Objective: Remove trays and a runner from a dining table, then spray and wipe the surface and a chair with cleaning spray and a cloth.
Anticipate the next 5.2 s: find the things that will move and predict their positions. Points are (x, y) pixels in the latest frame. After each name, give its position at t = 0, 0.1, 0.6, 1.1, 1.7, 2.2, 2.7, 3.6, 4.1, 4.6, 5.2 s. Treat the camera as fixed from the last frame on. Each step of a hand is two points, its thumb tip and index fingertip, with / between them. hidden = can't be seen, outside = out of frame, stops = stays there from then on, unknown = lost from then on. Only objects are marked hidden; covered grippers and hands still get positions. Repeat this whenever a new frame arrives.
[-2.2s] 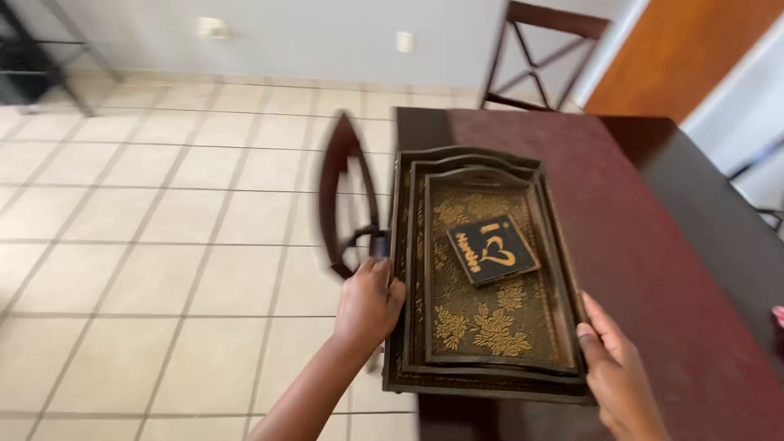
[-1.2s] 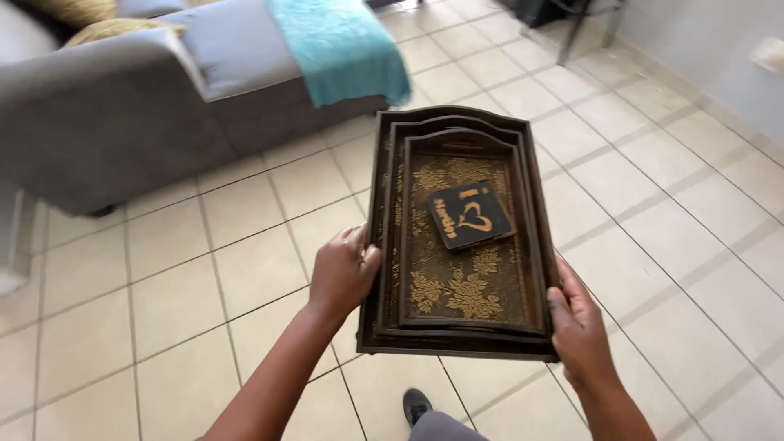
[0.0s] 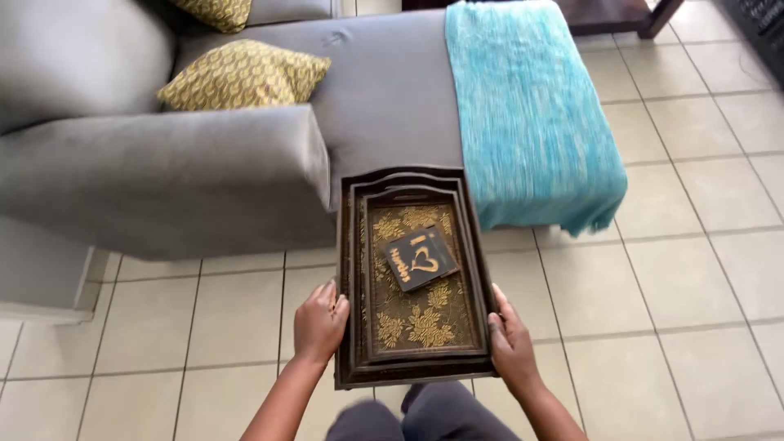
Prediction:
stack of dark wooden trays with coasters: (413, 277) (401, 249) (379, 173) (369, 152) (358, 139) (366, 85) stops
left hand: (343, 294)/(336, 278) (338, 280)/(330, 266) (340, 229)/(334, 222) (342, 218)/(336, 212) (336, 209)/(328, 202) (338, 227)/(305, 221) (387, 379)/(374, 428) outside unknown
right hand: (491, 315)/(494, 286) (475, 291)/(477, 264) (436, 225)/(440, 209) (418, 197)/(420, 184) (413, 202)/(411, 182) (380, 200)/(361, 176) (327, 282)/(287, 286) outside unknown

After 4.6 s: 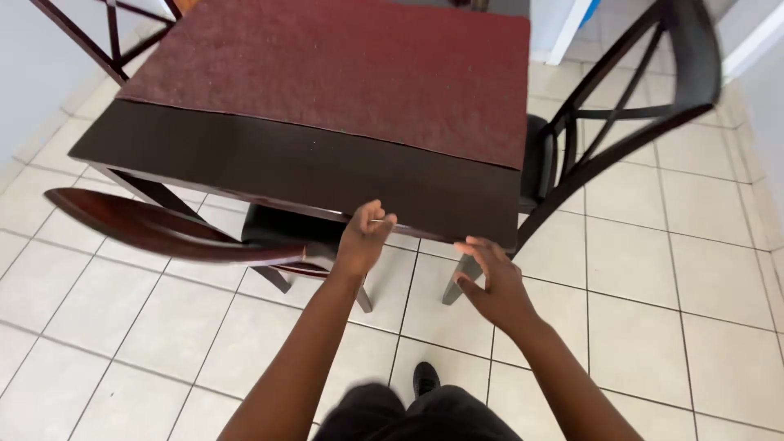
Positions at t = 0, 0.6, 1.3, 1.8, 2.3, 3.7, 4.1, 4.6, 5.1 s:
maroon table runner: (349, 67) (358, 93) (378, 81) (390, 113) (427, 161) outside outside outside hidden
left hand: (395, 222)/(385, 208) (399, 143)/(378, 157) (444, 87)/(439, 89) (501, 162)/(477, 180) (498, 249)/(456, 207) outside outside unknown
right hand: (455, 276)/(458, 244) (477, 198)/(475, 182) (497, 111)/(488, 119) (480, 111)/(470, 111) (541, 143)/(528, 133) outside outside outside outside

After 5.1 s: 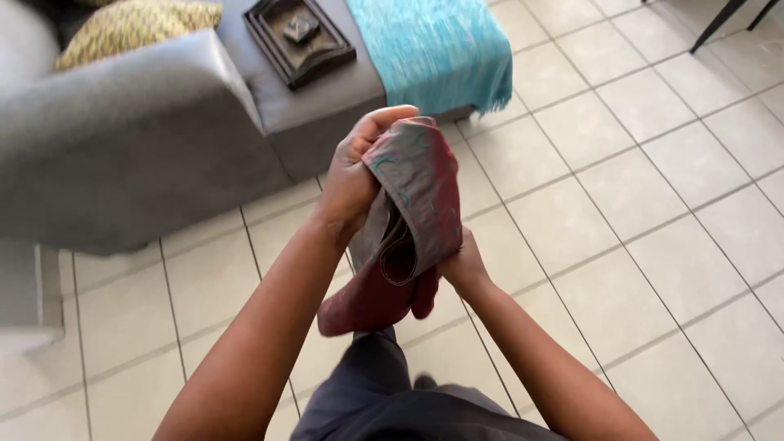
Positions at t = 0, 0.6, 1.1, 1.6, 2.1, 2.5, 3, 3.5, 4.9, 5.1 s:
maroon table runner: (402, 227) (376, 132) (368, 31) (373, 94) (418, 80) (418, 80) hidden hidden hidden hidden
left hand: (403, 131)/(412, 111) (364, 144)/(350, 96) (360, 50)/(360, 39) (352, 80)/(349, 80) (413, 76)/(398, 43) (522, 151)/(545, 95) (548, 411)/(641, 384) outside unknown
right hand: (427, 245)/(424, 236) (385, 98)/(384, 90) outside (381, 44)/(394, 26) (437, 75)/(468, 62) (510, 192)/(561, 188) outside outside unknown

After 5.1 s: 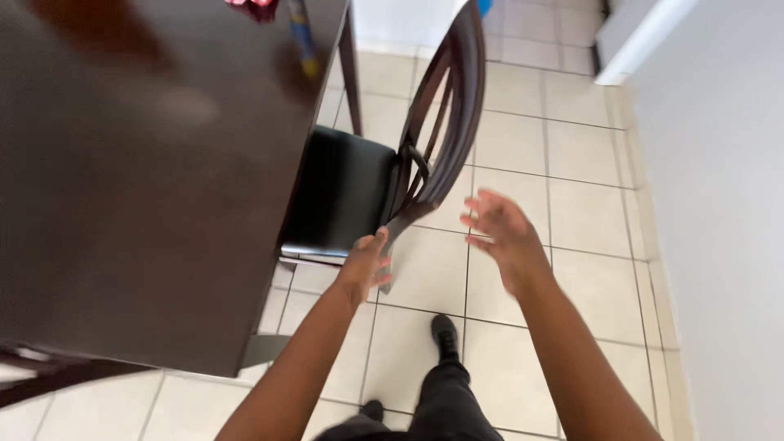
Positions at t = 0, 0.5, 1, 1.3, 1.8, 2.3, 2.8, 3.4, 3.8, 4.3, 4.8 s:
dark wooden cross-back chair with black seat: (382, 184) (354, 160) (433, 167) (478, 168) (567, 157) (405, 162) stops
left hand: (383, 230)/(378, 238) (343, 215)/(346, 224) (432, 222)/(434, 232) (502, 215)/(501, 233) (631, 196)/(585, 221) (557, 125)/(530, 143) (388, 59)/(374, 71) (328, 24)/(323, 33) outside outside (300, 4)/outside
right hand: (479, 210)/(482, 192) (403, 119)/(402, 116) (529, 133)/(517, 129) (602, 138)/(590, 133) (723, 132)/(715, 122) (683, 111)/(718, 70) (465, 70)/(464, 38) (387, 5)/outside outside outside (331, 48)/(304, 35)

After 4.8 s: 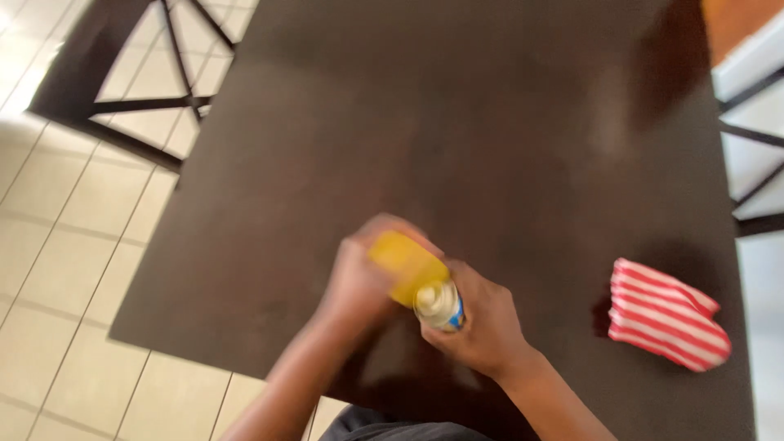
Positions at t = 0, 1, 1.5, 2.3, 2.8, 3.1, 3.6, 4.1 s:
blue Pledge spray can: (441, 306) (224, 410) (250, 422) (553, 250) (577, 244) (547, 221) (542, 223) (547, 216)
yellow spray can cap: (404, 262) outside outside hidden hidden hidden hidden hidden
red and white striped cloth: (668, 315) (668, 315) (668, 315) (668, 315) (480, 200) (437, 227) (434, 232) (393, 219)
left hand: (418, 263)/(420, 248) outside outside (471, 264)/(482, 226) (418, 213)/(415, 209) (370, 264)/(343, 223) (369, 258)/(371, 221) (375, 235)/(369, 215)
right hand: (421, 314)/(433, 271) (222, 367)/(232, 327) (253, 385)/(258, 344) (556, 215)/(552, 191) (574, 205)/(567, 189) (526, 219)/(531, 178) (506, 249)/(528, 174) (529, 210)/(590, 137)

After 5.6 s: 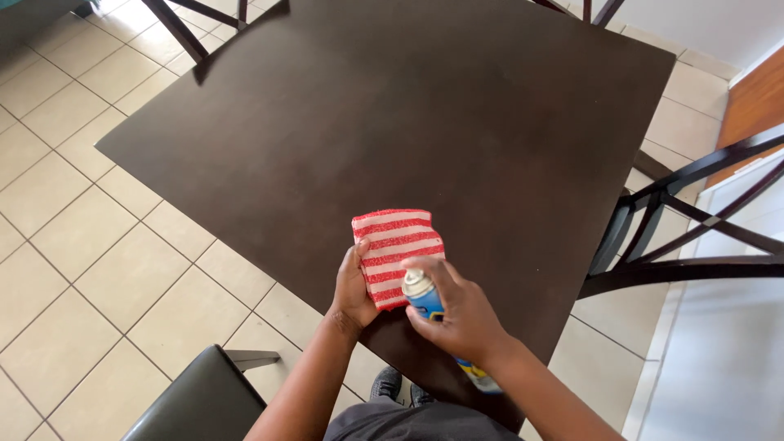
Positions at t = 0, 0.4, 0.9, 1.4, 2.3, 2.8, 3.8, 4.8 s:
blue Pledge spray can: (443, 325) (446, 320) (470, 303) (542, 230) (443, 296) (408, 293) outside (118, 432)
red and white striped cloth: (397, 255) (393, 255) (390, 253) (362, 242) (366, 236) (346, 257) outside (218, 227)
left hand: (366, 238)/(397, 234) (359, 237)/(392, 233) (353, 235)/(382, 230) (321, 228)/(350, 218) (330, 220)/(360, 210) (308, 245)/(340, 229) outside (229, 242)/(231, 228)
right hand: (408, 310)/(409, 263) (411, 303)/(412, 259) (434, 278)/(447, 236) (563, 199)/(560, 194) (404, 284)/(402, 234) (370, 278)/(374, 230) outside/(103, 437) (297, 324)/(284, 324)

